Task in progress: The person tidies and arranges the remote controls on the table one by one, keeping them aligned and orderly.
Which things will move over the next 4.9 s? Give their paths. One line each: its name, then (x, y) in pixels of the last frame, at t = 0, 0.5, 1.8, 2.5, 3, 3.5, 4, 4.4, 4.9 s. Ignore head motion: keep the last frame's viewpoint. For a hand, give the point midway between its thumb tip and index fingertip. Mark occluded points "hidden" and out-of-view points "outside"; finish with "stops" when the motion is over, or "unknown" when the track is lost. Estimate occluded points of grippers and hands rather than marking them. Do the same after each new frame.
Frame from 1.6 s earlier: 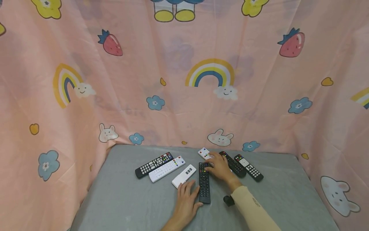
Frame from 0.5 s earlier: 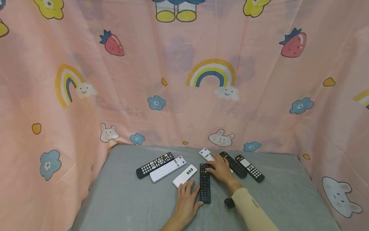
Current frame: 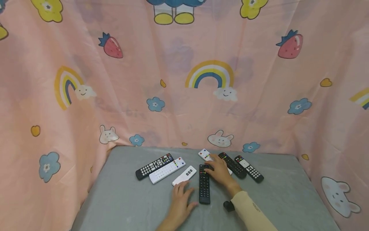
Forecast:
short white remote: (184, 176) (184, 178) (184, 178) (184, 176) (185, 177) (187, 180) (187, 180) (189, 182) (190, 182)
left hand: (201, 194) (183, 185) (182, 185) (182, 184) (183, 185) (187, 191) (188, 192) (190, 194) (192, 194)
right hand: (209, 165) (202, 167) (199, 171) (199, 169) stops

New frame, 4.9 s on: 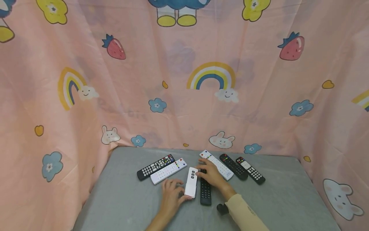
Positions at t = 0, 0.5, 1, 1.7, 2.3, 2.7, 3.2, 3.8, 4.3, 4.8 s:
left hand: (193, 195) (196, 195) (196, 196) (197, 198) (196, 196) (197, 196) (196, 196) (171, 185) (158, 178) (158, 178)
right hand: (200, 169) (202, 169) (203, 169) (204, 172) (204, 172) (204, 172) (203, 171) (202, 166) (197, 163) (193, 164)

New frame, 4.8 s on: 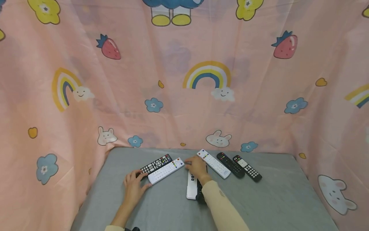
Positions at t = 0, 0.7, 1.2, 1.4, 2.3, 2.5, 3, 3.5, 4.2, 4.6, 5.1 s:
long white remote: (166, 171) (166, 171) (166, 172) (166, 171) (170, 172) (172, 174) (174, 175) (176, 177) (178, 179) (180, 181) (181, 182)
left hand: (155, 178) (156, 179) (157, 181) (157, 181) (163, 186) (167, 188) (170, 191) (172, 192) (176, 197) (180, 200) (182, 201)

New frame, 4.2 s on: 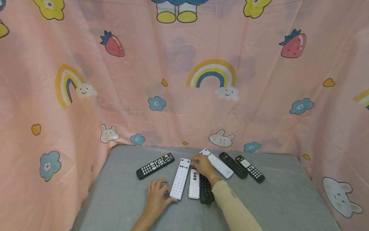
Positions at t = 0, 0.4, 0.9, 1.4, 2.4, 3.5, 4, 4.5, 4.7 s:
left hand: (178, 196) (183, 199) (184, 200) (184, 200) (184, 200) (164, 181) (150, 173) (145, 173) (144, 174)
right hand: (195, 161) (195, 161) (195, 162) (195, 162) (195, 163) (190, 160) (184, 159) (181, 158) (179, 159)

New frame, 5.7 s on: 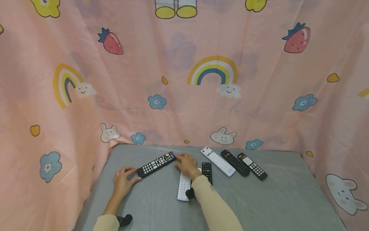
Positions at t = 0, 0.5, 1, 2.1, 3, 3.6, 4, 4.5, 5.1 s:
long black remote with white buttons: (157, 164) (157, 161) (161, 164) (167, 168) (169, 170) (170, 174) (171, 176) (172, 178) (173, 178)
left hand: (146, 173) (146, 171) (151, 175) (160, 184) (163, 187) (167, 193) (169, 195) (172, 197) (173, 197)
right hand: (181, 158) (183, 153) (186, 153) (187, 151) (187, 153) (187, 155) (186, 156) stops

